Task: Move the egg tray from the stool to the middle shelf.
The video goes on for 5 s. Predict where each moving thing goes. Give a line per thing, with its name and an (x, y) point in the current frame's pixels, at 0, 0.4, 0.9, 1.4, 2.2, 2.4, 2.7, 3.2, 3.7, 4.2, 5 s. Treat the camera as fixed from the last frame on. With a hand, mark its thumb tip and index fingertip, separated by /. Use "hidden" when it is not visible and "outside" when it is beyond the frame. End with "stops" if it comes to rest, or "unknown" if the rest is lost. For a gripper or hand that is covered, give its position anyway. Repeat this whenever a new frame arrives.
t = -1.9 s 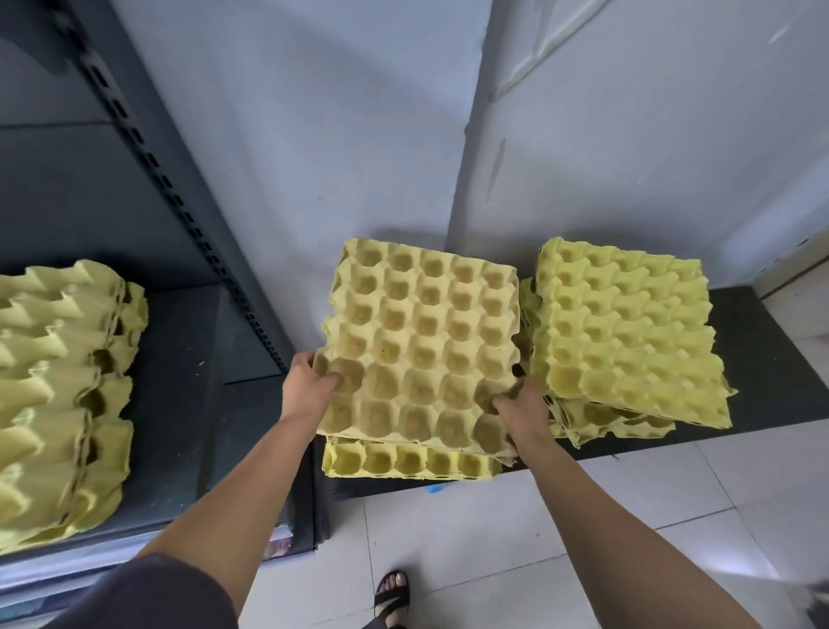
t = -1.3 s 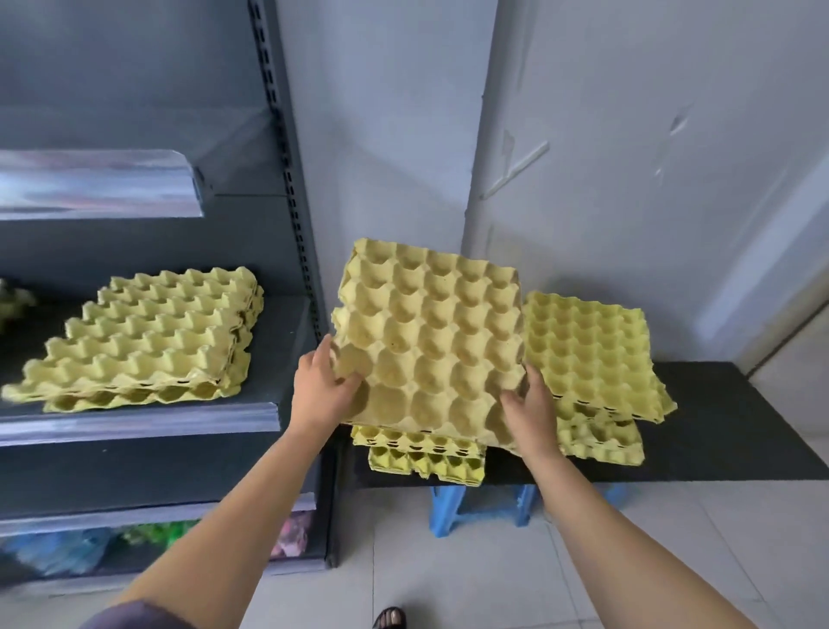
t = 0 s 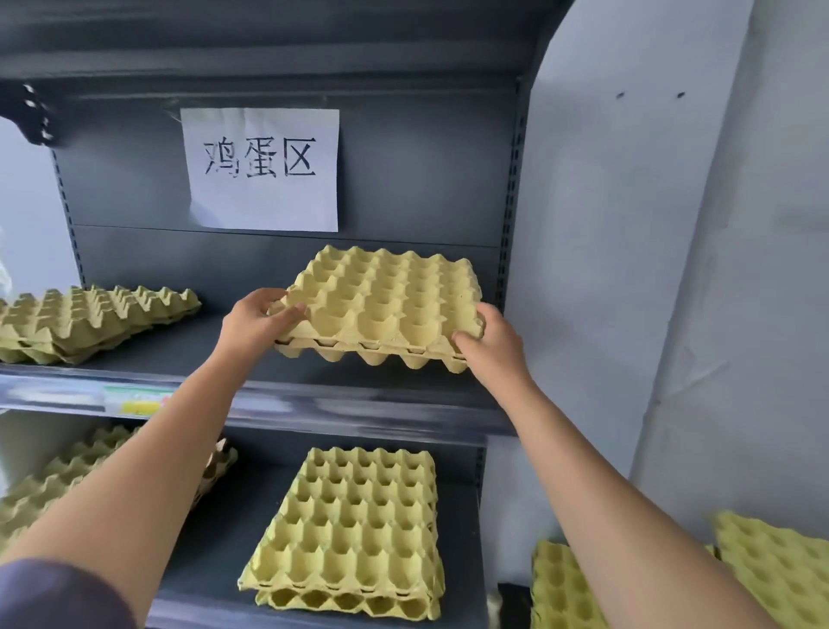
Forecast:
pale beige egg tray: (382, 305) (365, 339) (363, 341) (342, 332) stops
yellow egg tray: (781, 568) (781, 568) (781, 568) (781, 568) (781, 568) (781, 568) outside outside (821, 563) outside outside
left hand: (306, 305)/(294, 297) (284, 322)/(277, 325) (347, 356)/(327, 363) (528, 370)/(510, 370) outside/(814, 595) (804, 612)/(796, 596) outside/(764, 590) outside/(737, 612) (756, 580)/(722, 560) outside outside
right hand: (455, 333)/(465, 303) (425, 346)/(445, 331) (404, 350)/(408, 355) (591, 391)/(579, 382) outside outside outside outside outside outside outside

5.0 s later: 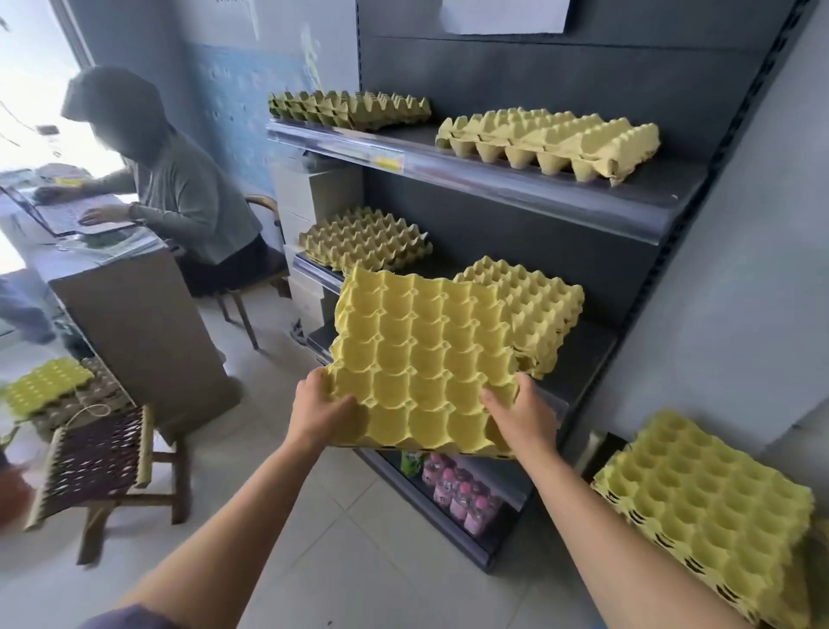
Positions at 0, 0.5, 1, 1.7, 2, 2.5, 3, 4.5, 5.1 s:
yellow egg tray: (421, 361) (389, 262) (365, 228) (360, 231) (358, 226) (371, 227) stops
left hand: (354, 398)/(346, 387) (337, 284)/(335, 275) (318, 239)/(314, 229) (323, 239)/(325, 228) (325, 228)/(330, 217) (400, 245)/(408, 235) (569, 331)/(578, 334) (650, 477)/(628, 465) (655, 474)/(628, 458)
right hand: (482, 390)/(515, 374) (446, 293)/(457, 278) (408, 250)/(420, 240) (383, 248)/(403, 240) (387, 240)/(404, 231) (464, 274)/(473, 260) (659, 394)/(669, 382) (767, 572)/(776, 580) (783, 575)/(792, 583)

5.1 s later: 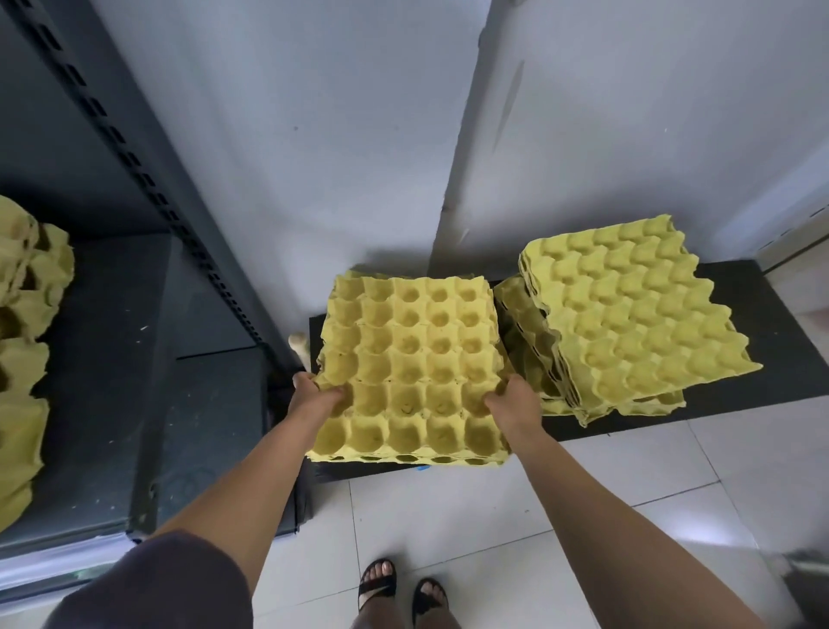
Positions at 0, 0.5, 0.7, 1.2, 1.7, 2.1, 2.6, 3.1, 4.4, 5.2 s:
yellow egg tray: (408, 367) (408, 329) (407, 312) (338, 298) (20, 308) outside outside outside stops
yellow egg tray: hidden hidden hidden (383, 406) (383, 406) (383, 406) (383, 406) (383, 406) (406, 371) (448, 324)
left hand: (348, 385)/(316, 380) (327, 365)/(308, 342) (319, 349)/(293, 324) (164, 429)/(93, 370) outside outside outside outside (350, 408)/(306, 378) (329, 378)/(305, 341)
right hand: (490, 397)/(497, 391) (484, 371)/(499, 348) (490, 356)/(508, 334) (473, 374)/(487, 334) (69, 394)/(126, 303) outside outside outside (460, 417)/(492, 392) (563, 406)/(580, 364)

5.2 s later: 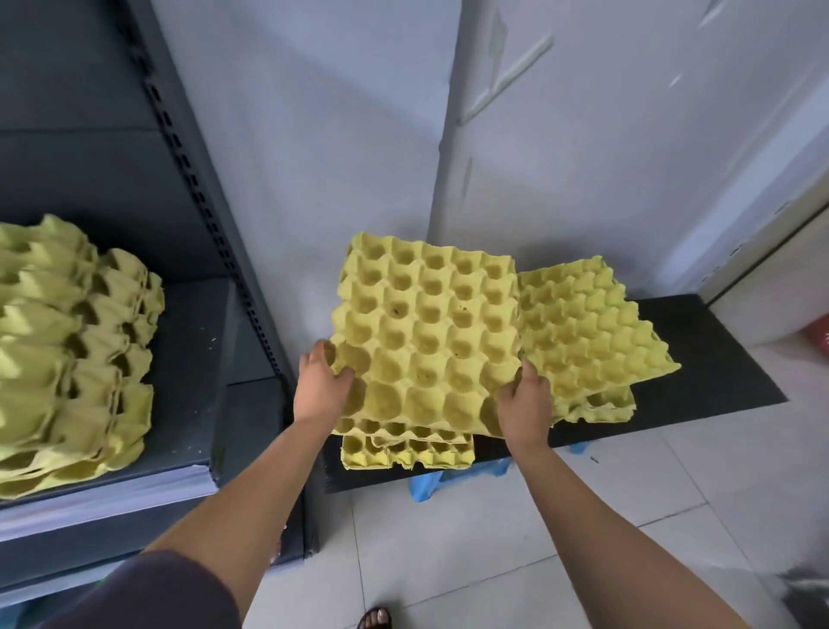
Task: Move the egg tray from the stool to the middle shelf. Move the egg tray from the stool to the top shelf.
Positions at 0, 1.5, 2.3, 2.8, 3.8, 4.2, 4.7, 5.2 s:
yellow egg tray: (427, 331) hidden outside outside outside stops

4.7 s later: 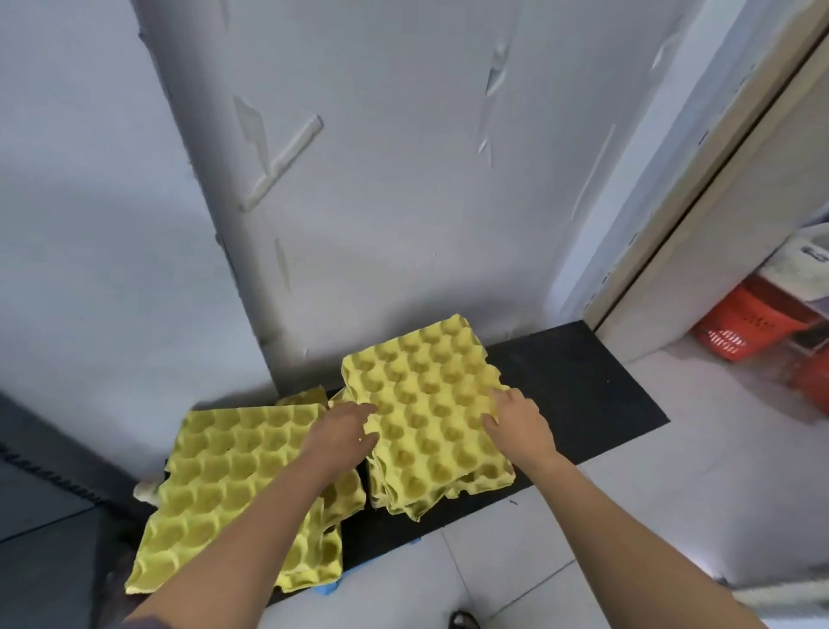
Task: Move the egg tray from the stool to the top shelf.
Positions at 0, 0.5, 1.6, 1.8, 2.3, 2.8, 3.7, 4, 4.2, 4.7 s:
yellow egg tray: (425, 405) (434, 408) (432, 400) (432, 397) (425, 369) (353, 350) outside outside hidden hidden
left hand: (376, 429)/(376, 403) (403, 439)/(372, 412) (401, 415)/(372, 414) (400, 415)/(368, 414) (381, 399)/(356, 379) (315, 452)/(249, 431) unknown
right hand: (483, 411)/(488, 390) (498, 399)/(504, 384) (503, 403)/(508, 388) (505, 399)/(515, 384) (511, 372)/(520, 355) (496, 368)/(499, 344) unknown

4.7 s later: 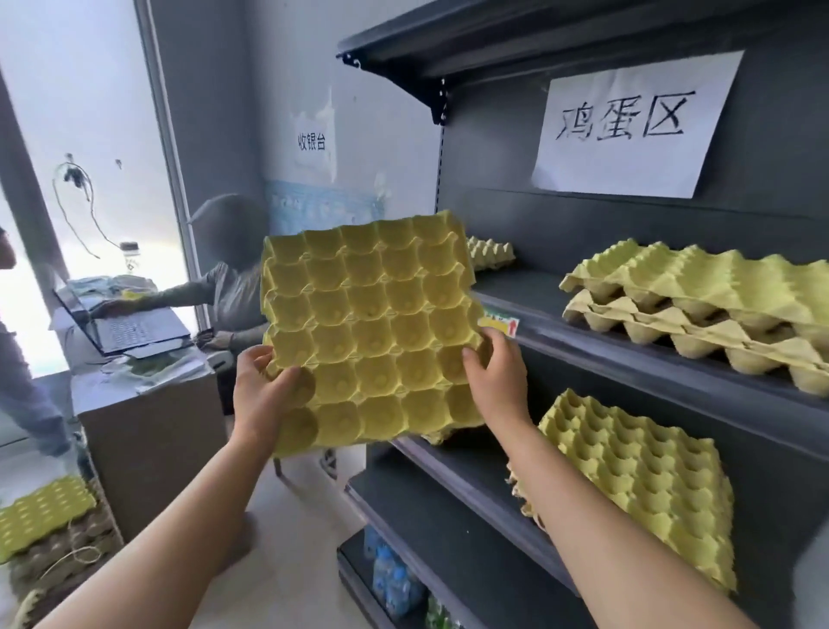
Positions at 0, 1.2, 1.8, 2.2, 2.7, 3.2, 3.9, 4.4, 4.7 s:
yellow egg tray: (372, 331) (482, 260) (472, 254) (472, 254) hidden hidden hidden hidden hidden
left hand: (307, 370)/(280, 350) (408, 228)/(410, 221) (443, 200)/(448, 190) (664, 253)/(673, 239) outside outside outside outside outside
right hand: (467, 346)/(479, 325) (472, 230)/(480, 243) (506, 209)/(523, 194) (778, 288)/(801, 262) outside unknown

